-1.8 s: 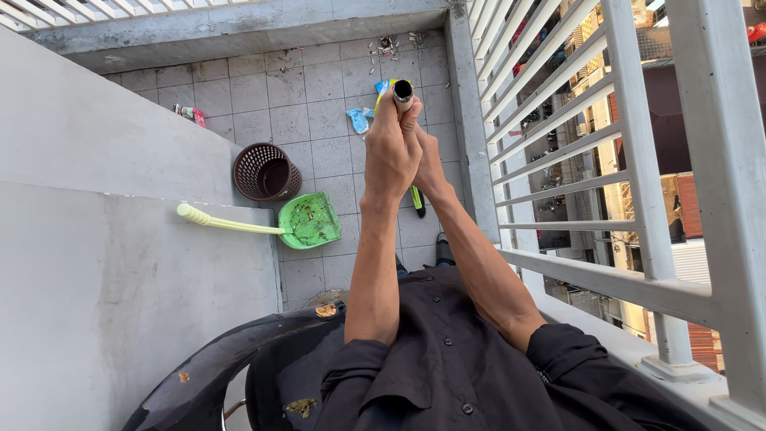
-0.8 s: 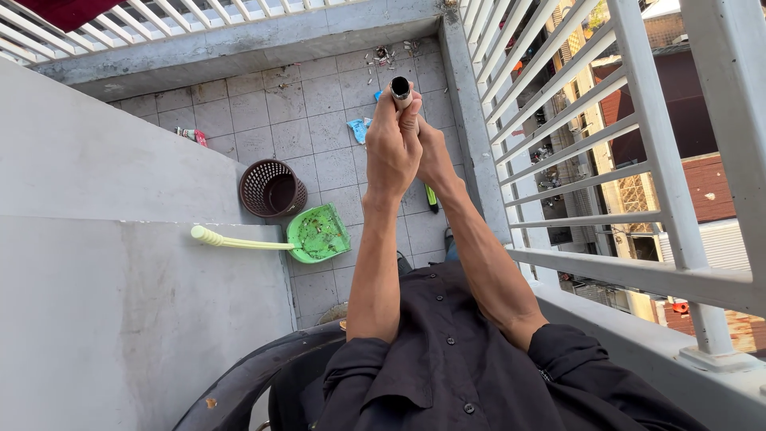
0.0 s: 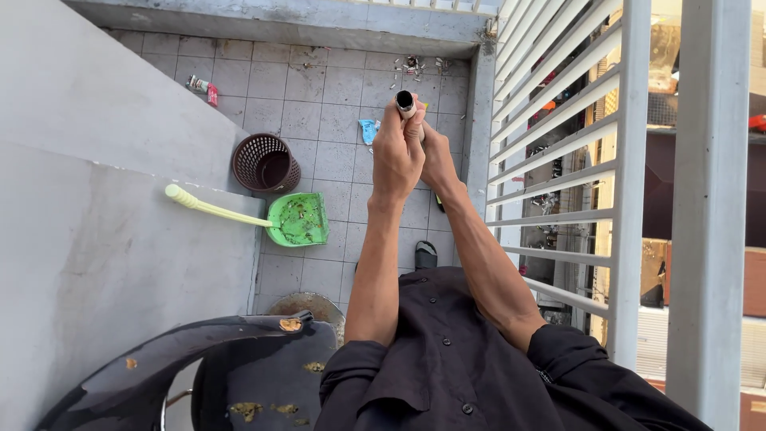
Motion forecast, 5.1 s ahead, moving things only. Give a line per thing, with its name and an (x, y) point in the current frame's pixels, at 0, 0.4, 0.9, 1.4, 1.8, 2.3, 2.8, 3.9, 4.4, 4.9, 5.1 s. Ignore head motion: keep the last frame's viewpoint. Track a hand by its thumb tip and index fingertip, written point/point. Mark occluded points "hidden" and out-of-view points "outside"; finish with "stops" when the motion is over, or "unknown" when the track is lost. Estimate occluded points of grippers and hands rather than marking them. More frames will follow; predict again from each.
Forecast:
broom with metal handle and green-black head: (407, 109) (413, 106) (395, 87) (371, 83) (397, 65) (451, 47) (479, 39) (472, 35) (468, 43) (451, 42) (463, 26)
left hand: (416, 112)/(414, 101) (426, 107)/(421, 94) (405, 84)/(399, 74) (380, 80)/(372, 69) (404, 63)/(397, 48) (467, 40)/(465, 31) (501, 30)/(499, 22) (488, 25)/(485, 12) (481, 36)/(477, 17) (464, 34)/(465, 21) (478, 17)/(479, 9)
right hand: (400, 138)/(404, 130) (404, 136)/(407, 130) (383, 130)/(389, 113) (363, 134)/(367, 117) (378, 127)/(384, 116) (434, 87)/(437, 78) (459, 81)/(465, 71) (432, 88)/(440, 84) (423, 94)/(428, 94) (431, 77)/(436, 71) (440, 67)/(449, 52)

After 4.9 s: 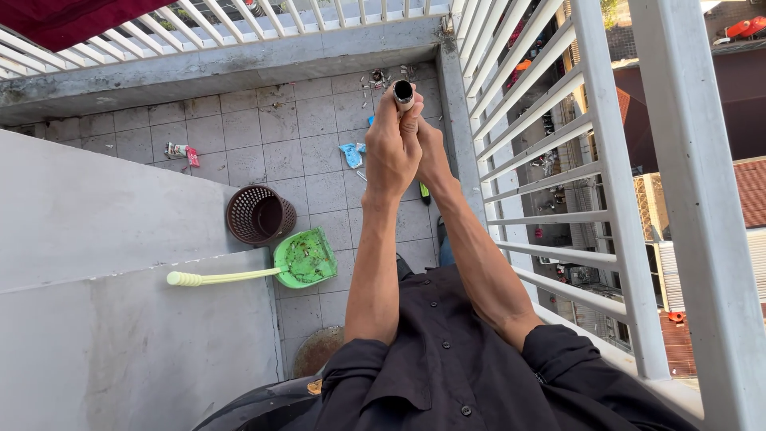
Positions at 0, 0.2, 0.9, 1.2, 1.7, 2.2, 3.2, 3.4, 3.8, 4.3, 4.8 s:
broom with metal handle and green-black head: (405, 101) (412, 83) (456, 23) (460, 16) outside outside outside outside outside outside outside
left hand: (414, 104)/(411, 89) (423, 84)/(423, 73) (475, 9)/(472, 2) outside outside outside outside outside outside outside outside
right hand: (394, 130)/(398, 121) (401, 119)/(406, 101) (441, 62)/(442, 54) (443, 59)/(444, 46) (440, 38)/(440, 28) (437, 28)/(439, 18) (434, 5)/outside (422, 1)/outside outside outside outside

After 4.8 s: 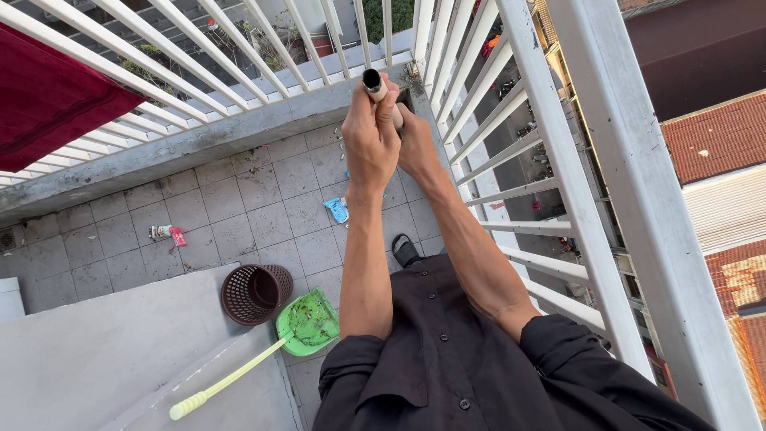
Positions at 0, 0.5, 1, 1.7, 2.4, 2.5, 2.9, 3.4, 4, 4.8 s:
broom with metal handle and green-black head: (377, 91) (384, 93) (374, 97) (373, 87) (370, 79) (374, 75) (382, 56) (367, 43) (371, 35) (358, 24)
left hand: (385, 92)/(387, 82) (396, 95)/(393, 83) (383, 99)/(381, 87) (380, 90)/(373, 74) (376, 82)/(370, 61) (382, 76)/(369, 51) (389, 50)/(377, 29) (376, 34)/(361, 12) (380, 30)/(363, 6) (370, 10)/outside
right hand: (375, 127)/(382, 115) (377, 127)/(381, 112) (369, 129)/(371, 117) (356, 136)/(361, 117) (370, 116)/(370, 99) (375, 109)/(374, 99) (380, 92)/(380, 86) (362, 94)/(363, 87) (359, 100)/(362, 93) (361, 75)/(362, 51)

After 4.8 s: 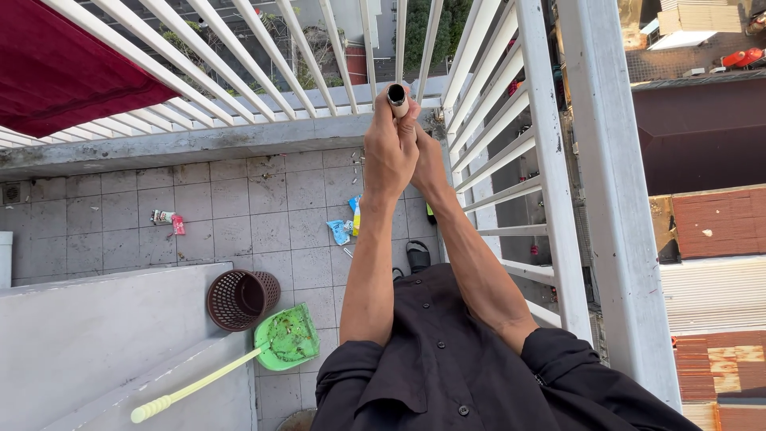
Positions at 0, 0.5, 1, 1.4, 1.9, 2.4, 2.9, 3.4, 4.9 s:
broom with metal handle and green-black head: (399, 104) (391, 99) (376, 99) (376, 105) (375, 103) (376, 105) (360, 104) (366, 101) (390, 48)
left hand: (412, 106)/(405, 91) (406, 98)/(395, 83) (387, 100)/(374, 81) (384, 106)/(370, 83) (384, 105)/(374, 87) (385, 104)/(381, 92) (366, 102)/(361, 89) (372, 101)/(362, 84) (399, 38)/(393, 24)
right hand: (392, 142)/(396, 119) (383, 141)/(386, 121) (366, 147)/(371, 138) (363, 148)/(368, 146) (369, 141)/(373, 123) (375, 136)/(380, 123) (357, 140)/(364, 119) (354, 141)/(364, 115) (385, 89)/(387, 74)

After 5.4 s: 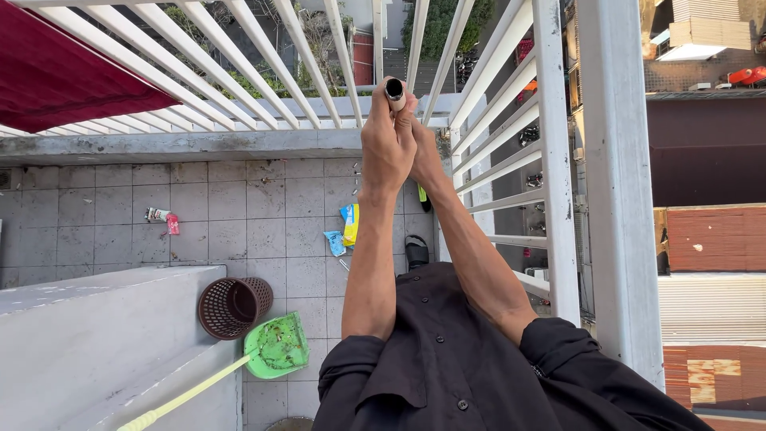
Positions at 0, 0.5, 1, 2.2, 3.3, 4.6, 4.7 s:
broom with metal handle and green-black head: (396, 99) (392, 107) (394, 113) (382, 114) (296, 161) (268, 232) (271, 228)
left hand: (407, 99)/(402, 88) (403, 106)/(394, 90) (406, 116)/(397, 99) (396, 115)/(390, 105) (300, 159)/(285, 152) (265, 250)/(247, 242) (268, 248)/(250, 238)
right hand: (390, 133)/(391, 117) (379, 141)/(382, 135) (378, 146)/(381, 143) (380, 142)/(381, 127) (312, 183)/(308, 167) (288, 245)/(289, 234) (290, 239)/(292, 230)

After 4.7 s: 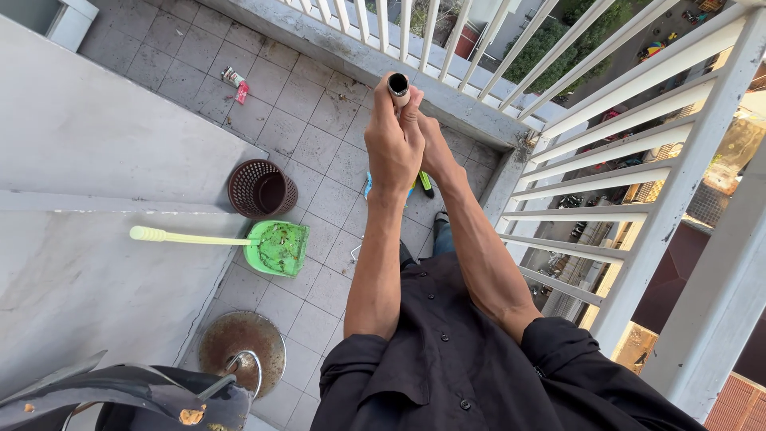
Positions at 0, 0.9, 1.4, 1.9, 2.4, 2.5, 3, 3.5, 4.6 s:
broom with metal handle and green-black head: (400, 95) (464, 49) (442, 38) (409, 49) (376, 76) (369, 83) (357, 101) (381, 84) (404, 57)
left hand: (412, 95)/(401, 77) (489, 39)/(482, 32) (466, 23)/(458, 13) (431, 30)/(416, 20) (392, 61)/(374, 50) (384, 69)/(367, 60) (371, 90)/(351, 80) (400, 67)/(386, 62) (425, 31)/(411, 29)
right hand: (394, 124)/(396, 119) (452, 83)/(457, 58) (436, 67)/(434, 55) (409, 78)/(408, 66) (380, 112)/(381, 107) (374, 114)/(373, 111) (365, 136)/(367, 128) (387, 110)/(385, 101) (407, 80)/(408, 83)

